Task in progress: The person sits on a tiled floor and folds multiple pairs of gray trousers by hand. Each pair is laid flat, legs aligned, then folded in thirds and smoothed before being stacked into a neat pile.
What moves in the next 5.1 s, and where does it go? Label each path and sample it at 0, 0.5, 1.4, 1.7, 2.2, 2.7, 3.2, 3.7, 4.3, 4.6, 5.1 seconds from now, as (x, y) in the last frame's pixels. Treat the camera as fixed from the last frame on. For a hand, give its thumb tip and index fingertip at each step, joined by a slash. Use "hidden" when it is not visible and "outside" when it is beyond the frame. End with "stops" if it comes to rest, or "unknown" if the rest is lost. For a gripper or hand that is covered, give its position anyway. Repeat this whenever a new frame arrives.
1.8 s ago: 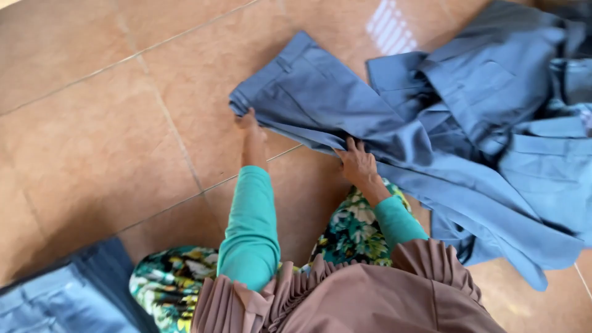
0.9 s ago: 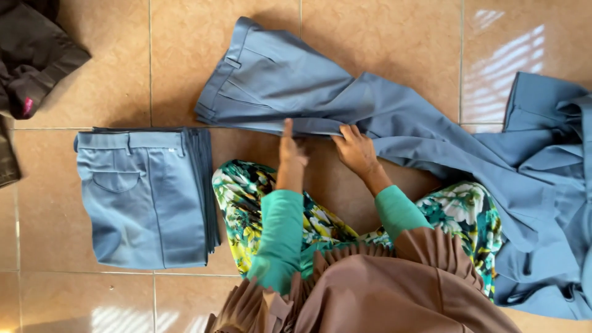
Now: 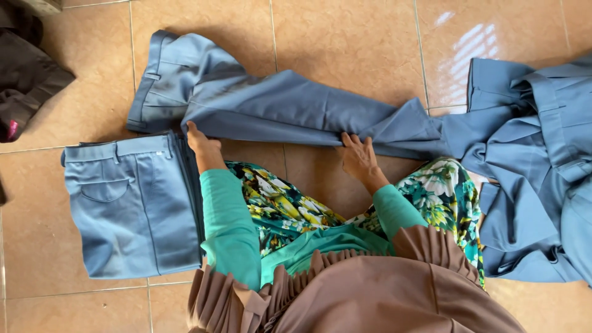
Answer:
blue-gray trousers: (291, 106) (281, 96) (303, 108) (304, 106) (305, 106) (303, 86) (276, 97) (277, 97) (276, 103) (280, 102) (278, 98)
left hand: (187, 118)/(191, 134) (208, 109)/(232, 117) (244, 123)/(237, 137) (265, 121)/(262, 119) (278, 124)/(285, 133) (212, 89)/(204, 85) (268, 123)/(262, 130) (271, 137)/(266, 151) (288, 136)/(298, 144) (277, 102)/(271, 108) (263, 123)/(258, 131)
right hand: (347, 157)/(343, 155) (403, 85)/(395, 89) (452, 136)/(465, 122) (443, 142)/(455, 146) (450, 125)/(452, 135) (447, 94)/(461, 72) (395, 140)/(404, 137) (405, 143)/(413, 135) (407, 143)/(402, 118) (418, 112)/(408, 103) (394, 165)/(385, 157)

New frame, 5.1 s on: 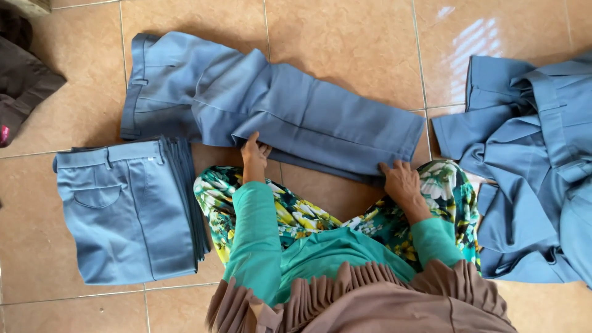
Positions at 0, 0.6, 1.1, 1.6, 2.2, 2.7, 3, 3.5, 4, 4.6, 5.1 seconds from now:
blue-gray trousers: (273, 106) (271, 113) (272, 114) (275, 114) (341, 116) (293, 114) (285, 117) stops
left hand: (258, 131)/(253, 139) (262, 148)/(253, 153) (253, 151)/(228, 149) (296, 137)/(296, 126) (374, 146)/(370, 133) (338, 126)/(348, 129) (281, 123)/(285, 124) (301, 123)/(285, 115) (288, 82)/(289, 77) (278, 64)/(274, 52) (307, 118)/(297, 115)
right hand: (391, 173)/(382, 165) (393, 177)/(390, 173) (403, 154)/(428, 135) (394, 155)/(407, 147) (510, 118)/(517, 92) (352, 107)/(359, 95) (308, 124)/(320, 110) (395, 124)/(405, 116) (403, 124)/(410, 118) (405, 117)/(418, 113) (386, 99)/(388, 95)

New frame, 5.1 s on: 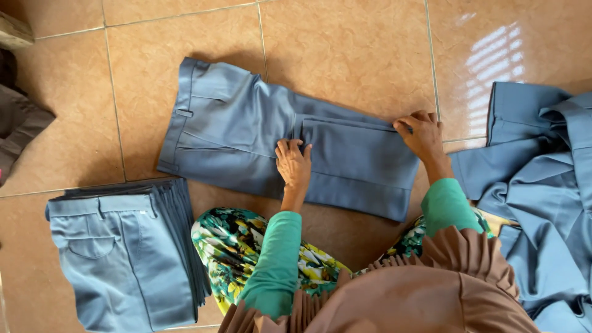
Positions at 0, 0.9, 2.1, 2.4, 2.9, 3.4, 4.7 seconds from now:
blue-gray trousers: (289, 143) (291, 144) (292, 147) (290, 144) (291, 143) (291, 140) (348, 172)
left hand: (310, 147)/(299, 145) (304, 134)/(297, 134) (300, 142)/(295, 139) (302, 158)/(287, 144) (334, 153)/(334, 135) (303, 137)/(292, 120) (361, 198)/(359, 181)
right hand: (396, 126)/(399, 121) (419, 117)/(426, 134) (415, 130)/(424, 128) (415, 136)/(419, 127) (366, 134)/(377, 115) (389, 146)/(407, 131) (455, 207)/(473, 170)

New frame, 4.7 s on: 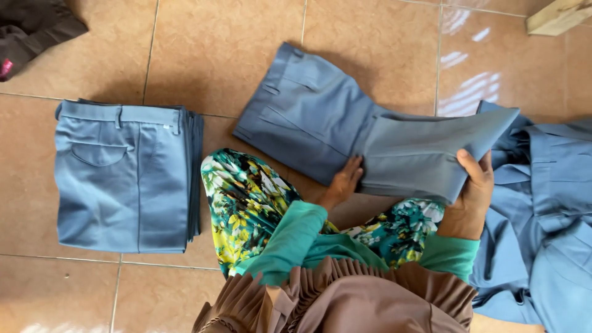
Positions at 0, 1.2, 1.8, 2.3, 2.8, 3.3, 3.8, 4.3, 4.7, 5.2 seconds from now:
blue-gray trousers: (361, 134) (337, 135) (329, 137) (326, 134) (332, 134) (336, 128) (333, 128) (343, 119) (339, 124) (336, 121)
left hand: (361, 170)/(361, 157) (285, 134)/(282, 120) (380, 134)/(383, 133) (374, 126)/(373, 129) (395, 111)/(387, 113) (396, 86)/(389, 87) (395, 86)/(389, 88) (391, 132)/(397, 110) (310, 121)/(306, 105) (305, 120)/(301, 102)
right hand: (458, 151)/(475, 127) (362, 174)/(367, 159) (360, 185)/(367, 181) (362, 184)/(364, 184) (353, 185)/(353, 186) (372, 179)/(380, 179) (369, 188)/(374, 190) (393, 143)/(405, 129) (364, 154)/(377, 138) (339, 111)/(343, 92)

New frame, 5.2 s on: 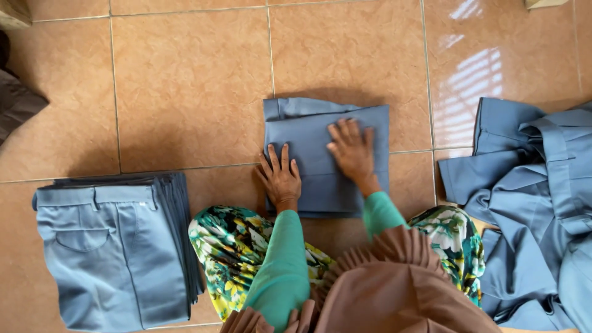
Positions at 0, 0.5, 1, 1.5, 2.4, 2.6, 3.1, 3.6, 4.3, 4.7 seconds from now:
blue-gray trousers: (326, 157) (326, 156) (328, 156) (333, 156) (291, 173) (317, 155) (326, 146) stops
left hand: (293, 161)/(286, 144) (292, 159)/(285, 142) (292, 158)/(285, 141) (292, 169)/(266, 163) (327, 150)/(314, 147) (345, 167)/(335, 162) (287, 185)/(277, 191) (279, 160)/(273, 161) (271, 134)/(269, 134) (275, 126)/(267, 123)
right hand: (328, 144)/(328, 126) (339, 161)/(346, 142) (349, 196)/(360, 175) (347, 222)/(364, 184) (337, 207)/(347, 190) (358, 197)/(367, 185) (376, 187)/(389, 169) (378, 172)/(382, 172) (386, 135)/(386, 136) (382, 132)/(384, 134)

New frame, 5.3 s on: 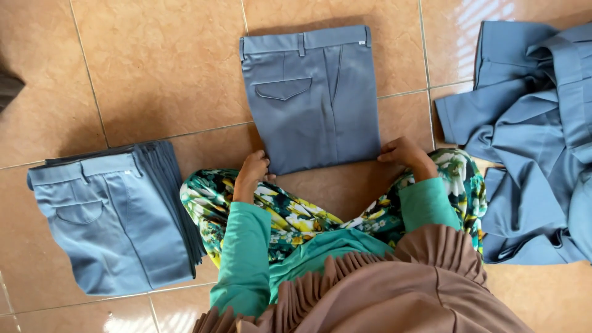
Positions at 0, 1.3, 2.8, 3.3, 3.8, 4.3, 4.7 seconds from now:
blue-gray trousers: (313, 100) (315, 101) (318, 103) (238, 104) (92, 237) (127, 226) (111, 237)
left hand: (270, 159)/(266, 153) (280, 122)/(258, 109) (278, 109)/(266, 115) (182, 113)/(172, 123) (48, 252)/(37, 261) (87, 239)/(86, 246) (81, 222)/(47, 228)
right hand: (376, 158)/(381, 151) (346, 134)/(362, 113) (347, 105)/(358, 87) (271, 109)/(279, 83) (119, 242)/(135, 208) (148, 243)/(164, 200) (143, 185)/(138, 167)

